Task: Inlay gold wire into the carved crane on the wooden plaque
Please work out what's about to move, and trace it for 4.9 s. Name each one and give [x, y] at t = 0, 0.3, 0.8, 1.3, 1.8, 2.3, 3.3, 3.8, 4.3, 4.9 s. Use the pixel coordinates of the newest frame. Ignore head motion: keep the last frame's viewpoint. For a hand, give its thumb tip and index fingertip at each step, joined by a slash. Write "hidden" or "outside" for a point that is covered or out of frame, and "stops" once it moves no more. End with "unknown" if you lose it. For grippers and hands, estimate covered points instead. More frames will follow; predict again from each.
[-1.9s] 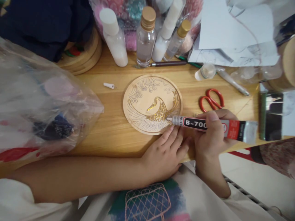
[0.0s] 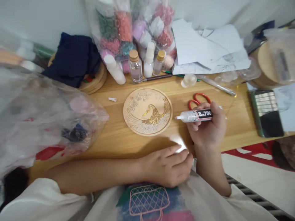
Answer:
B-7000 glue tube: [199, 116] [206, 118] [213, 116] [212, 116] [213, 117] [235, 130] [233, 135] [234, 136] [248, 140] [261, 143]
small white glue cap: [112, 99] [115, 100] [119, 102] [120, 110] [121, 105] hidden hidden hidden hidden [235, 154]
left hand: [188, 174]/[190, 162] [124, 104]/[125, 102] [116, 99]/[118, 101] [119, 110]/[121, 109] [123, 106]/[125, 104] [213, 145]/[254, 145] unknown

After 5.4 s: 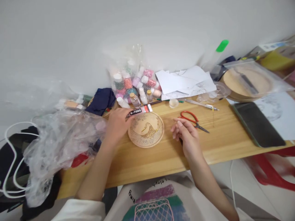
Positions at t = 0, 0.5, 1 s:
small white glue cap: [137, 127] [124, 122] [117, 119]
left hand: [136, 115]/[135, 113] [132, 114]/[132, 112] [162, 150]/[163, 147]
right hand: [176, 121]/[173, 122] [186, 121]/[184, 126] [178, 142]/[174, 135]

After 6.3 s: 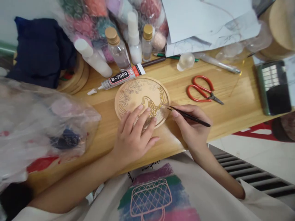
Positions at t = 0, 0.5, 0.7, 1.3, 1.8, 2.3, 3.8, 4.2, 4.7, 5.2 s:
black tweezers: [188, 116] [185, 116] [185, 116] [182, 119] [178, 121] [177, 121] [179, 119] stops
left hand: [158, 134]/[155, 120] [156, 133]/[156, 118] [156, 133]/[155, 118] [154, 132]/[154, 117] [154, 131]/[155, 117] [154, 131]/[155, 118] [155, 131]/[157, 115] stops
right hand: [172, 113]/[175, 109] [169, 113]/[171, 109] [169, 113]/[170, 109] [166, 118]/[167, 113] [163, 120]/[161, 116] [163, 120]/[161, 116] [165, 118]/[165, 114] stops

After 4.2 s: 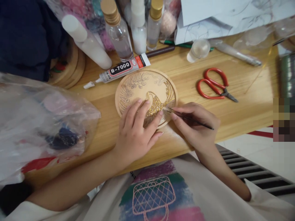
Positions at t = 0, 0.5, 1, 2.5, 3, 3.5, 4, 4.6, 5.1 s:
left hand: [159, 130]/[162, 113] [159, 129]/[161, 112] [158, 128]/[162, 113] [159, 129]/[155, 103] [166, 140]/[162, 118] [166, 139]/[160, 116] [166, 138]/[161, 116] [165, 138]/[160, 116] [165, 136]/[162, 114]

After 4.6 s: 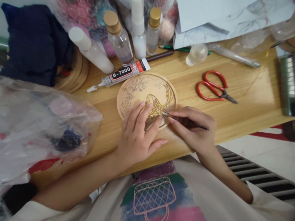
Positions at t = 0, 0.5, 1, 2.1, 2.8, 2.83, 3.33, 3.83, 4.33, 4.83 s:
black tweezers: [186, 121] [188, 120] [194, 117] [190, 105] stops
thin gold wire strand: [259, 74] [259, 74] [259, 74] [259, 74] [254, 57] [256, 56] [239, 128] [233, 138] [174, 153] [175, 146]
left hand: [166, 139]/[160, 118] [166, 138]/[163, 116] [156, 126]/[152, 106] [136, 120]/[139, 110] [120, 115]/[123, 124] [120, 116]/[123, 126] [132, 156]/[118, 166] [123, 220]/[130, 193] unknown
right hand: [169, 120]/[168, 116] [172, 118]/[172, 113] [177, 115]/[180, 112] [200, 94]/[194, 91] [259, 53]/[252, 60] [261, 53]/[252, 60] [253, 147]/[234, 142] [245, 162]/[232, 151] [185, 166]/[177, 160] [158, 202]/[152, 194]

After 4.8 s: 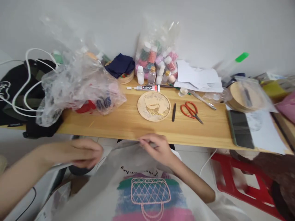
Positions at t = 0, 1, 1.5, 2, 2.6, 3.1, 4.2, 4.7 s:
thin gold wire strand: [160, 130] [164, 122] [150, 104] [157, 102] [155, 102] [156, 104] [160, 99] [157, 99]
left hand: [96, 134]/[83, 139] [134, 137]/[132, 141] [119, 102]/[112, 111] [154, 104]/[155, 106] [148, 100]/[149, 102] [151, 104]/[154, 105] [153, 111]/[153, 110] [157, 95]/[154, 107]
right hand: [140, 142]/[137, 143] [167, 123]/[163, 127] [155, 108]/[152, 112] [159, 103]/[158, 104] [161, 101]/[160, 102] [159, 104]/[158, 106] [165, 97]/[161, 100] [165, 101]/[159, 102]

